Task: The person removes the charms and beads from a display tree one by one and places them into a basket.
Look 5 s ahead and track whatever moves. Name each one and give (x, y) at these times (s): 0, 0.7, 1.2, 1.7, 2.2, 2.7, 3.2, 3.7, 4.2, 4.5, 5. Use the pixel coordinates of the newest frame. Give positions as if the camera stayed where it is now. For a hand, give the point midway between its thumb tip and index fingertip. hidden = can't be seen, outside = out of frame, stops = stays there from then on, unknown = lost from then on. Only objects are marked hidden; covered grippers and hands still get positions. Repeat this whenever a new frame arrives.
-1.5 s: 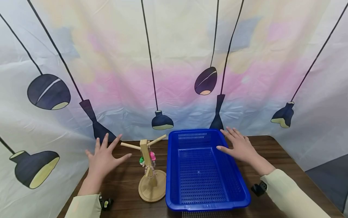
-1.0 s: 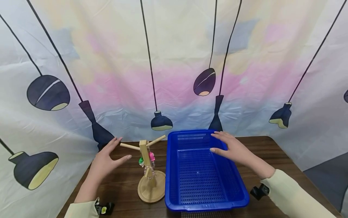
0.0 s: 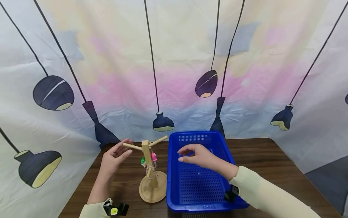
pale pink bead bracelet: (151, 173) (151, 173) (151, 173) (151, 174) (152, 174) (152, 176) (150, 178) (149, 182) (148, 186) (149, 186) (160, 176)
right hand: (174, 157) (160, 162) (151, 167) (148, 169) (146, 171) (146, 171) (145, 173) (145, 175) (143, 179) (144, 179) (156, 168)

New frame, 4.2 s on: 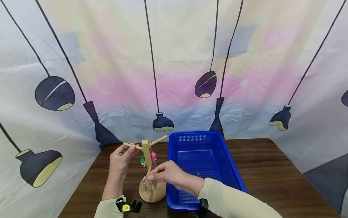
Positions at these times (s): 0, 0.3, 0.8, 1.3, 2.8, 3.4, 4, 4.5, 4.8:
pale pink bead bracelet: (148, 185) (149, 185) (160, 175) (172, 168) (183, 171) stops
right hand: (143, 178) (145, 178) (156, 167) (168, 161) (179, 166) (181, 165) stops

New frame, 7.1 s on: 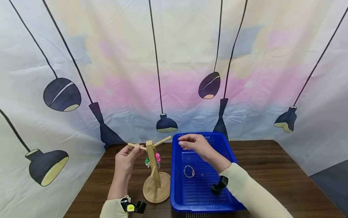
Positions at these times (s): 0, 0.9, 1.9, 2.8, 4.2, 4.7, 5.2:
left hand: (134, 146) (134, 145) (146, 137) (133, 142) (137, 162) stops
right hand: (175, 142) (164, 138) (149, 154) (143, 158) (148, 153) (152, 149) (149, 149)

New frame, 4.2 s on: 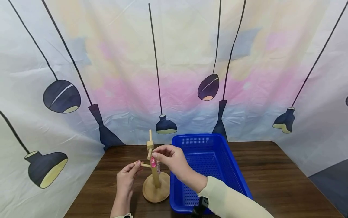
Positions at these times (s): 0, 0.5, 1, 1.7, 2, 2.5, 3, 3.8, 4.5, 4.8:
pink charm keychain: (153, 162) (153, 162) (153, 162) (153, 163) (152, 163) (152, 166) (152, 169) (151, 173) (158, 175) (169, 172)
right hand: (148, 154) (152, 150) (149, 151) (148, 151) (148, 152) (147, 155) (147, 157) (146, 160) (153, 163) (165, 161)

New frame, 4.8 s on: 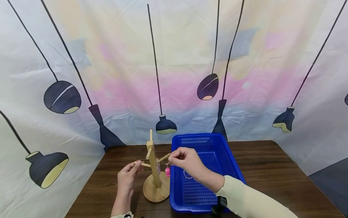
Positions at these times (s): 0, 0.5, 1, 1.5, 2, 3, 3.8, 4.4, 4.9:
pink charm keychain: (168, 171) (183, 164) (190, 161) (193, 167) (196, 172) (196, 170) (196, 168) stops
right hand: (165, 161) (179, 154) (186, 152) (190, 159) (193, 165) (194, 161) stops

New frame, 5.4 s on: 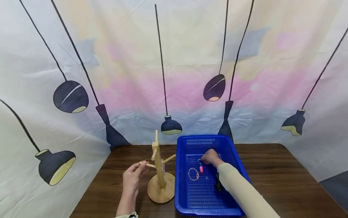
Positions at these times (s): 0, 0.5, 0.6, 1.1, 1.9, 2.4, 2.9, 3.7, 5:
right hand: (198, 162) (200, 161) (200, 161) (200, 161) (198, 155) (196, 147) (190, 149) (173, 156) (168, 163)

